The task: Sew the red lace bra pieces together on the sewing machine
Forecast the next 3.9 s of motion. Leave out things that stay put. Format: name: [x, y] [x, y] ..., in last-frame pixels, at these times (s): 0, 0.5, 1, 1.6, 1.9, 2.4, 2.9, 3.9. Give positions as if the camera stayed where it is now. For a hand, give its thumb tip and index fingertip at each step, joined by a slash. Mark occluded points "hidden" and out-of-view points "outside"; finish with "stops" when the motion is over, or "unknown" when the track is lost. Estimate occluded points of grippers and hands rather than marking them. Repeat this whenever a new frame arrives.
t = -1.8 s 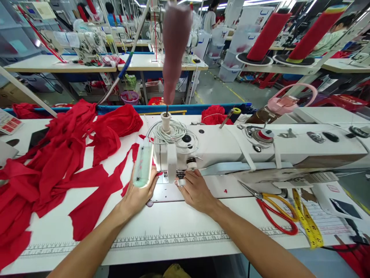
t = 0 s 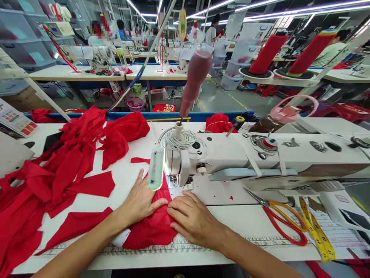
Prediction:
red lace bra piece: [151, 225] [155, 219] [155, 224] [157, 219] [158, 218] [157, 219] [155, 204] [130, 231]
right hand: [172, 219]/[167, 214] [172, 216]/[170, 208] [172, 216]/[169, 206] [173, 211]/[170, 203] [173, 211]/[170, 202] [174, 212]/[169, 203] [172, 214]/[168, 201] [144, 190]/[145, 192]

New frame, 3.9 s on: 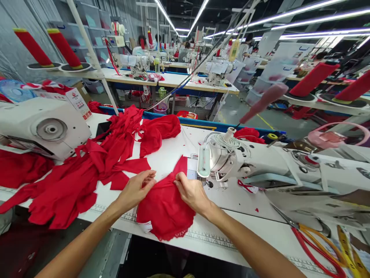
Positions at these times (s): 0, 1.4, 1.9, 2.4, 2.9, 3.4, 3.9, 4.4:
red lace bra piece: [165, 208] [161, 185] [138, 165] [108, 140] [178, 214] [250, 203] [237, 199] [233, 197]
left hand: [157, 180]/[157, 178] [151, 174]/[164, 176] unknown
right hand: [178, 180]/[177, 182] [176, 212]/[175, 206] unknown

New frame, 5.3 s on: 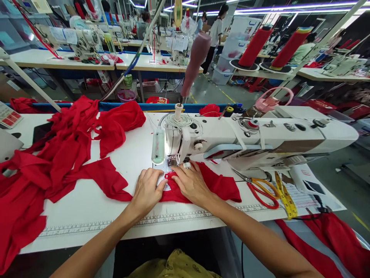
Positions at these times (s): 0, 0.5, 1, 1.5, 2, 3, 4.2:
red lace bra piece: [205, 179] [188, 194] [191, 195] [191, 196] [190, 196] [204, 179] [186, 187]
left hand: [165, 179]/[165, 177] [173, 178]/[173, 185] [178, 182]/[175, 187] [181, 185]/[173, 190] [181, 186]/[174, 191] [171, 189]/[174, 185] [168, 190]/[168, 186]
right hand: [176, 174]/[172, 169] [179, 175]/[176, 178] [177, 176]/[173, 181] [176, 177]/[175, 182] [176, 176]/[177, 184] [172, 174]/[171, 178] [175, 201]/[170, 175]

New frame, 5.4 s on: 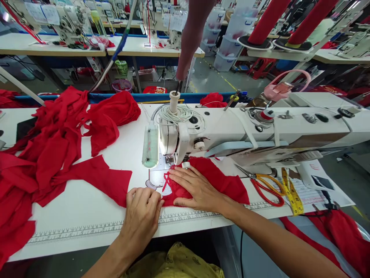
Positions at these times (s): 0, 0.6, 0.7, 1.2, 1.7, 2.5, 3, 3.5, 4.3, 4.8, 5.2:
red lace bra piece: [194, 176] [189, 182] [189, 181] [188, 182] [188, 183] [190, 193] [183, 200] [171, 213] [138, 213] [131, 198] [132, 198]
left hand: [158, 197]/[161, 201] [162, 196]/[165, 188] [162, 196]/[166, 188] [163, 197]/[166, 188] [163, 200]/[163, 191] [151, 198]/[153, 201] [130, 169]/[126, 163] [150, 208]/[156, 198] [153, 187]/[158, 175] [158, 187]/[163, 175] [157, 188]/[163, 178]
right hand: [173, 203]/[167, 175] [173, 201]/[167, 175] [173, 201]/[167, 175] [174, 201]/[167, 175] [174, 202]/[166, 175] [172, 182]/[173, 184] [166, 181]/[174, 184] [157, 180]/[164, 185] [161, 187]/[156, 180] [168, 178]/[161, 173] [175, 179]/[161, 174]

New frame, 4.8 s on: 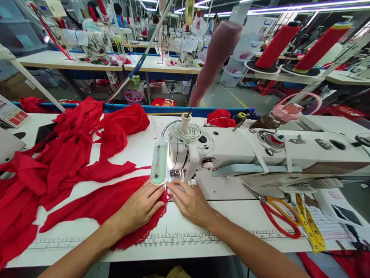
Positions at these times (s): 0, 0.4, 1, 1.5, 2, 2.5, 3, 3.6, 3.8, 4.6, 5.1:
red lace bra piece: [134, 210] [135, 211] [132, 213] [126, 216] [108, 231] [138, 232] [147, 235] [149, 236] [155, 242] [161, 246] [178, 247]
left hand: [162, 201]/[168, 189] [161, 203]/[167, 192] [131, 164]/[130, 157] [109, 152]/[115, 152] [109, 199]/[125, 179] [155, 174]/[154, 176] [164, 194]/[169, 186] [167, 189]/[173, 181] [161, 205]/[173, 199] [181, 202]/[167, 210] [192, 206]/[189, 206]
right hand: [173, 193]/[166, 186] [180, 195]/[166, 188] [182, 198]/[165, 193] [179, 197]/[163, 194] [127, 202]/[124, 197] [168, 197]/[170, 195] [180, 201]/[171, 196] [181, 191]/[176, 192] [182, 191]/[178, 189] [194, 208]/[188, 207] [194, 204]/[193, 208]

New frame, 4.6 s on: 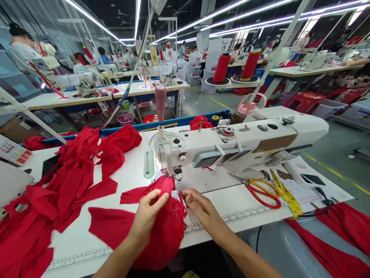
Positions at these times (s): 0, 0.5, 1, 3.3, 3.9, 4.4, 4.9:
red lace bra piece: [162, 228] [176, 227] [176, 228] hidden [105, 243] [136, 235] [141, 229]
left hand: [172, 192]/[163, 202] [182, 193]/[182, 196] [185, 197]/[183, 199] [101, 163]/[97, 162] [84, 212]/[107, 205] [147, 215]/[144, 219] [148, 216]/[149, 220]

